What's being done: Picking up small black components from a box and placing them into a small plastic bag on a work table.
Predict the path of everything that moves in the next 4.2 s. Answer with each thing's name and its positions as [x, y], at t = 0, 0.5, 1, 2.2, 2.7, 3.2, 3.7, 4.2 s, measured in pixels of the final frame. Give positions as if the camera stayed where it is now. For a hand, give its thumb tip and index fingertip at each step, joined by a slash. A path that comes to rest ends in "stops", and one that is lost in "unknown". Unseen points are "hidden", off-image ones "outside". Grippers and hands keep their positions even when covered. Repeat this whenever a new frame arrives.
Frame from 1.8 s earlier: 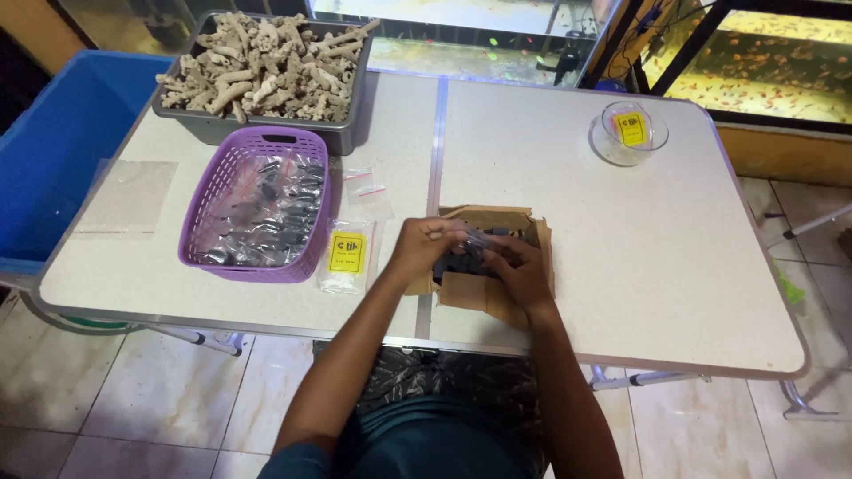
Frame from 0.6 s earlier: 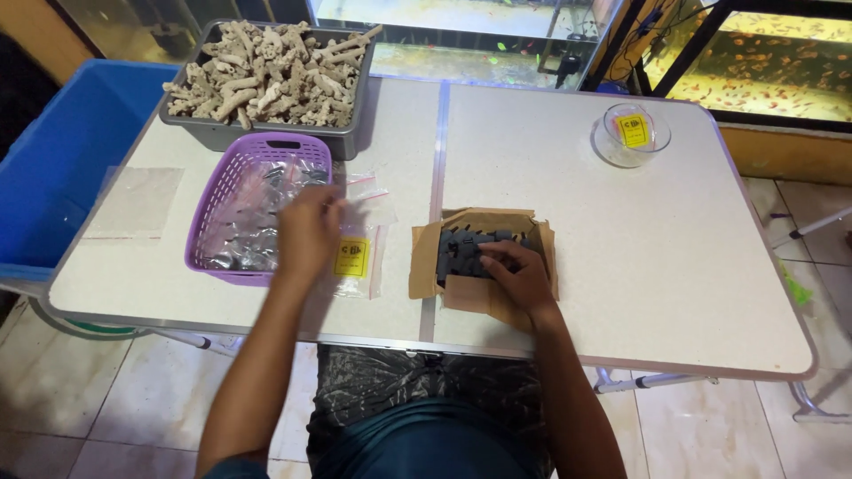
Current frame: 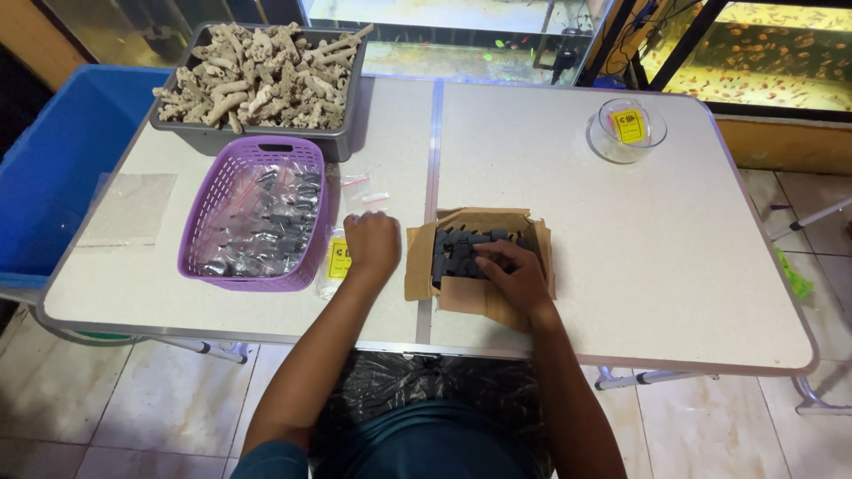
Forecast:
small clear zip bag: [375, 204] [383, 211] [386, 219] [498, 245] [493, 235] [484, 233] [479, 247] [490, 239]
left hand: [391, 232]/[390, 234] [392, 225]/[391, 222] [391, 226]/[390, 226] [492, 262]/[492, 215] [479, 255]/[483, 226] [481, 256]/[473, 211] [484, 269]/[478, 244] [480, 262]/[484, 257]
right hand: [478, 258]/[474, 243] [479, 256]/[476, 244] [480, 257]/[477, 244] [492, 253]/[494, 251] [482, 255]/[490, 239] [491, 245]/[491, 239] [487, 248]/[486, 254] [489, 244]/[486, 254]

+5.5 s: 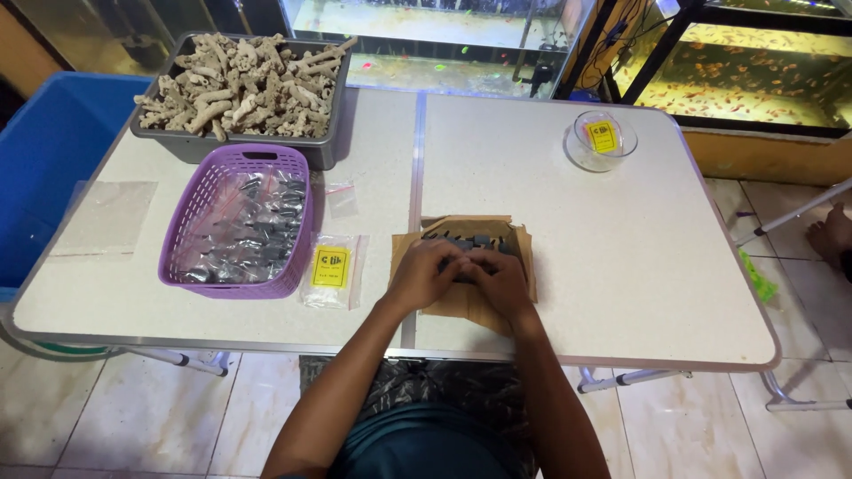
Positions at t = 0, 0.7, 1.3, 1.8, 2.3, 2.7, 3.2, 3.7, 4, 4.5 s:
left hand: [465, 264]/[465, 264] [467, 264]/[464, 263] [466, 260]/[457, 263] [458, 262]/[450, 264] [471, 290]/[483, 232] [475, 284]/[481, 236] [474, 285]/[479, 239] [473, 282]/[475, 244] stops
right hand: [455, 264]/[457, 257] [455, 268]/[460, 255] [465, 261]/[459, 256] [469, 259]/[467, 258] [476, 252]/[474, 260] [477, 252]/[475, 261] [474, 259]/[481, 253] [476, 265]/[464, 253] [481, 267]/[465, 253] [482, 260]/[471, 252]

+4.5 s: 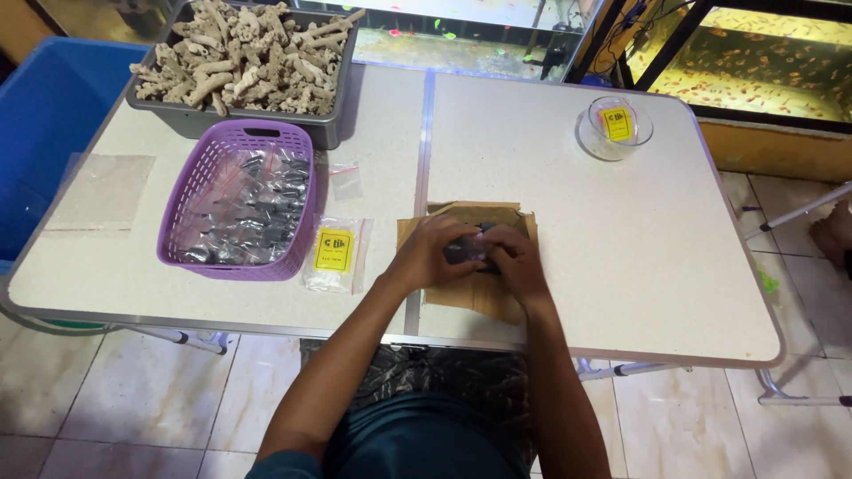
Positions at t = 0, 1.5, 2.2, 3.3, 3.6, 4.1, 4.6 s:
left hand: [479, 269]/[482, 233] [480, 264]/[476, 238] [480, 257]/[476, 239] [472, 247]/[467, 207] [475, 245]/[474, 231] [470, 241]/[474, 228] [468, 244]/[474, 235]
right hand: [488, 247]/[477, 239] [494, 245]/[486, 239] [489, 246]/[488, 227] [484, 237]/[486, 229] [474, 241]/[480, 224] [470, 248]/[481, 228] [459, 246]/[468, 231]

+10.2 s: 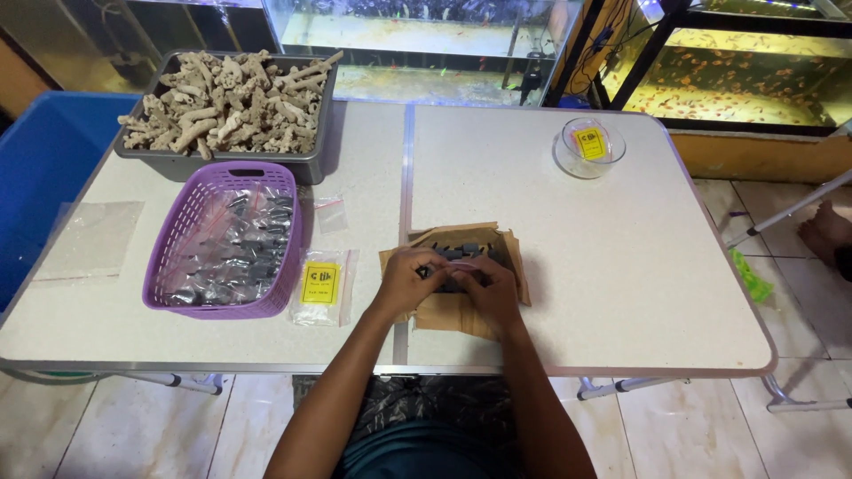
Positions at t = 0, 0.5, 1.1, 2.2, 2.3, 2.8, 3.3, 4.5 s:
right hand: [446, 273]/[450, 264] [451, 270]/[453, 264] [456, 268]/[455, 262] stops

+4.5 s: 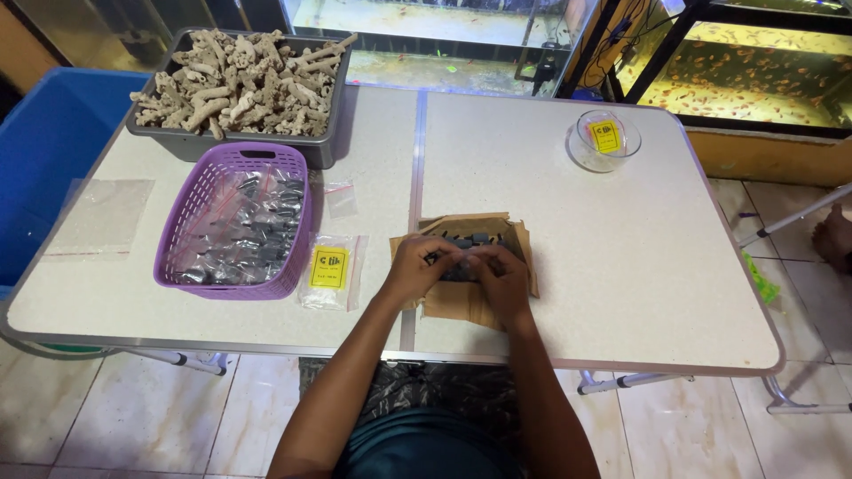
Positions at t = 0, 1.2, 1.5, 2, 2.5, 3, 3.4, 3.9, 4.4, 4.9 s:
small clear zip bag: [462, 259] [455, 262] [454, 262] [445, 257] [240, 190] stops
small clear zip bag: [341, 198] [341, 198] [341, 198] [341, 198] [341, 198] [341, 198] [341, 198] [349, 207] [467, 238] [458, 251]
small black component: [459, 269] [452, 270] [451, 270] [443, 267] [241, 198] stops
left hand: [464, 254]/[466, 253] [462, 261]/[465, 252] [459, 257]/[461, 249] [444, 251]/[452, 243] [230, 182]/[234, 176] [281, 179]/[273, 159] [355, 219]/[359, 215] [358, 224]/[358, 225] [468, 259]/[464, 265] [458, 252]/[457, 239]
right hand: [466, 256]/[469, 248] [451, 270]/[458, 257] [451, 268]/[458, 259] [452, 268]/[462, 252] [457, 268]/[464, 253] [464, 266]/[466, 255] [463, 263]/[464, 253] [463, 262]/[464, 254] [479, 253]/[478, 244] [461, 256]/[467, 242]

